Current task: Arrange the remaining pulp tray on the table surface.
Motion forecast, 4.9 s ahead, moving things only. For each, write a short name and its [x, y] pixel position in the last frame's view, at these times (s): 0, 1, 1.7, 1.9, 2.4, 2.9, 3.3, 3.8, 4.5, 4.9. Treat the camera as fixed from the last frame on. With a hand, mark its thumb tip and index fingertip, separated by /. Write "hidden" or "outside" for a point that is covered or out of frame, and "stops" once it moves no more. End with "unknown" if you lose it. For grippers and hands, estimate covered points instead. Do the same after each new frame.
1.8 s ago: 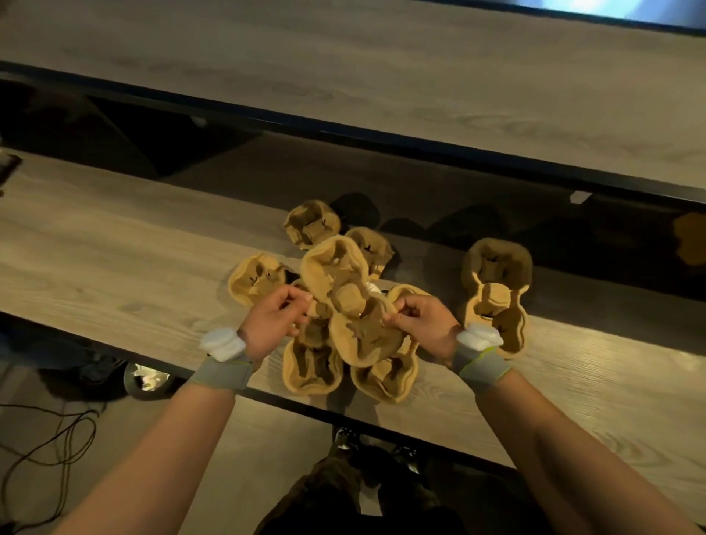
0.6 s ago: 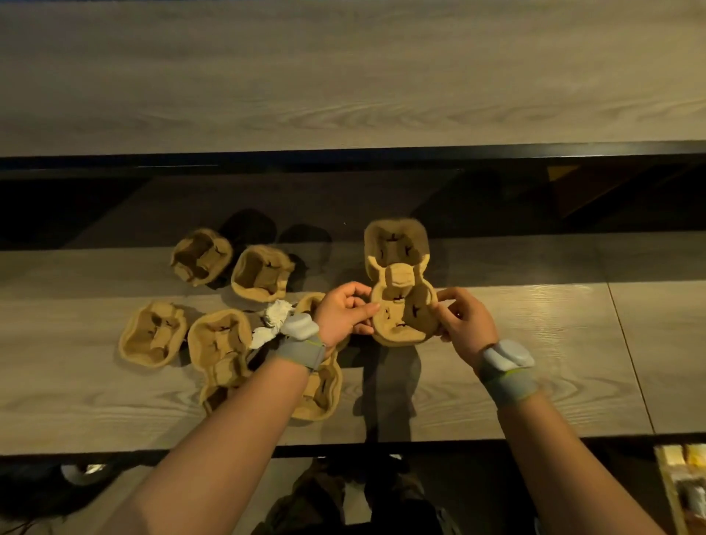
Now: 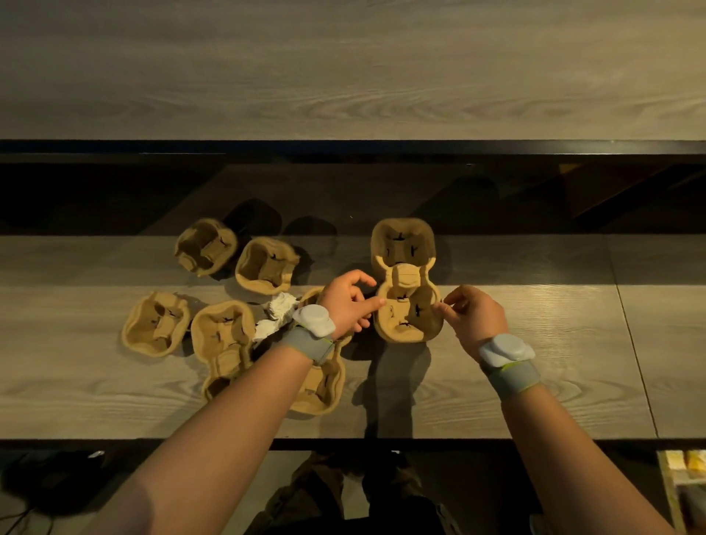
two-cup pulp tray: [405, 279] [395, 338] [395, 338] [395, 338] hidden hidden hidden hidden hidden hidden
two-cup pulp tray: [320, 362] [315, 347] [401, 259] [417, 269] [406, 277] [401, 279] [395, 276] [395, 276] [395, 276] hidden
two-cup pulp tray: [226, 355] [226, 355] [226, 355] [226, 355] [226, 355] [226, 355] [226, 355] [223, 368] [248, 291] [400, 279]
left hand: [382, 298]/[375, 286] [291, 334]/[292, 322] [364, 250]/[372, 228] [391, 262]/[390, 243] [387, 273]/[378, 256] [376, 288]/[377, 273] [219, 306]/[230, 295] [195, 369]/[202, 370] [211, 292]/[231, 292] [363, 274]/[375, 265]
right hand: [434, 302]/[445, 304] [332, 350]/[337, 345] [430, 257]/[421, 261] [441, 263]/[433, 265] [428, 270]/[430, 276] [425, 271]/[433, 284] [329, 290]/[338, 294] [260, 383]/[260, 380] [292, 313]/[283, 306] [435, 304]/[428, 287]

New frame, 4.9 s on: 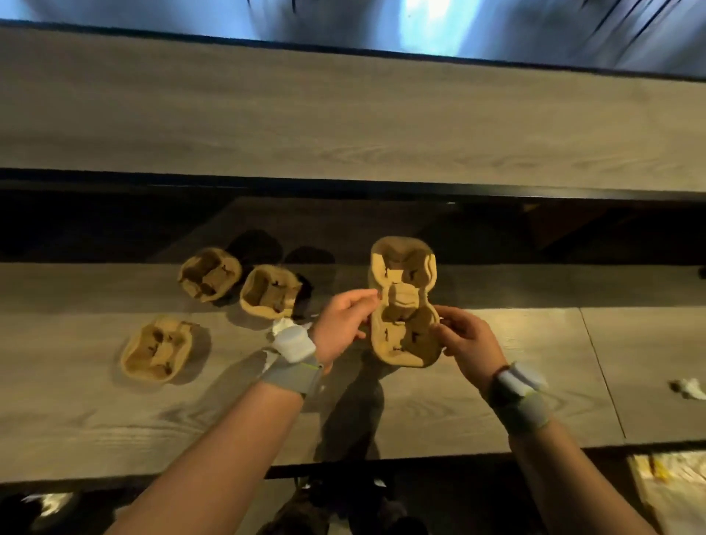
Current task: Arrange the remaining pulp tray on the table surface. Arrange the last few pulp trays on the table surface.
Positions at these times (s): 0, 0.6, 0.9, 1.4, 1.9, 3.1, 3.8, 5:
two-cup pulp tray: [404, 300] [402, 303] [403, 302] [373, 314] [373, 307] [375, 278] stops
single-cup pulp tray: [270, 291] [270, 291] [270, 291] [270, 291] [270, 291] [270, 291] [270, 291] [166, 324]
left hand: [372, 295]/[380, 288] [389, 321]/[381, 299] [388, 324]/[378, 302] [384, 358]/[381, 338] [324, 302]/[311, 291] [280, 325]/[272, 304] [200, 287]/[206, 287] [119, 373]/[106, 381]
right hand: [434, 322]/[427, 307] [427, 320]/[424, 308] [415, 338]/[423, 319] [416, 310]/[417, 291] [416, 331]/[417, 325] [389, 341]/[386, 333] [275, 316]/[271, 307] [184, 328]/[178, 328]

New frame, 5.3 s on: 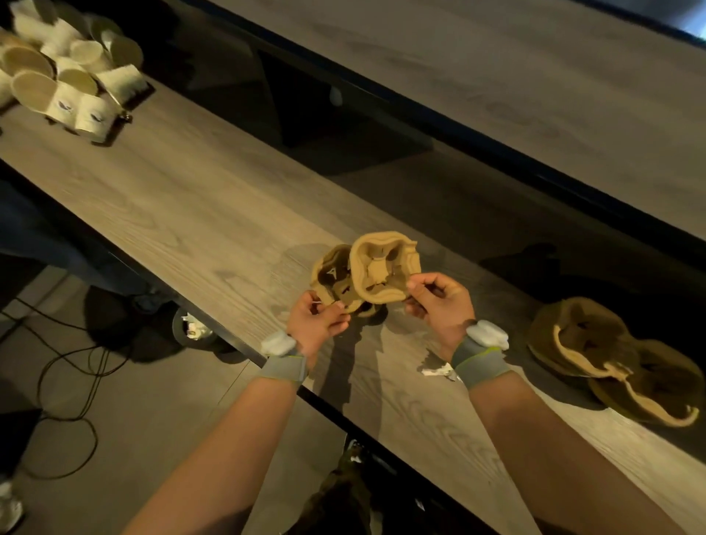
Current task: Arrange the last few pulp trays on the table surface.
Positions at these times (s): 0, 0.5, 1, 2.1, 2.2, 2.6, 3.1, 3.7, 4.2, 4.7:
single-cup pulp tray: [338, 278] [356, 275] [362, 283] [376, 279] [382, 272] [387, 286] [394, 293] [411, 327] hidden hidden
single-cup pulp tray: [385, 267] [403, 255] [427, 279] [476, 327] [477, 329] [472, 332] [469, 330] [462, 328] [445, 328] [437, 335]
left hand: [340, 304]/[331, 302] [343, 298]/[342, 304] [347, 314]/[346, 314] [357, 298]/[355, 303] [364, 298]/[363, 303] [364, 310]/[367, 313] [371, 310]/[368, 303] [405, 335]/[409, 324] [418, 326]/[421, 328] [417, 332]/[409, 321]
right hand: [410, 285]/[408, 283] [426, 280]/[424, 275] [450, 302]/[448, 298] [503, 357]/[500, 353] [503, 359]/[499, 355] [501, 363]/[497, 359] [496, 361]/[492, 359] [489, 357]/[486, 355] [474, 358]/[470, 352] [467, 352]/[470, 354]

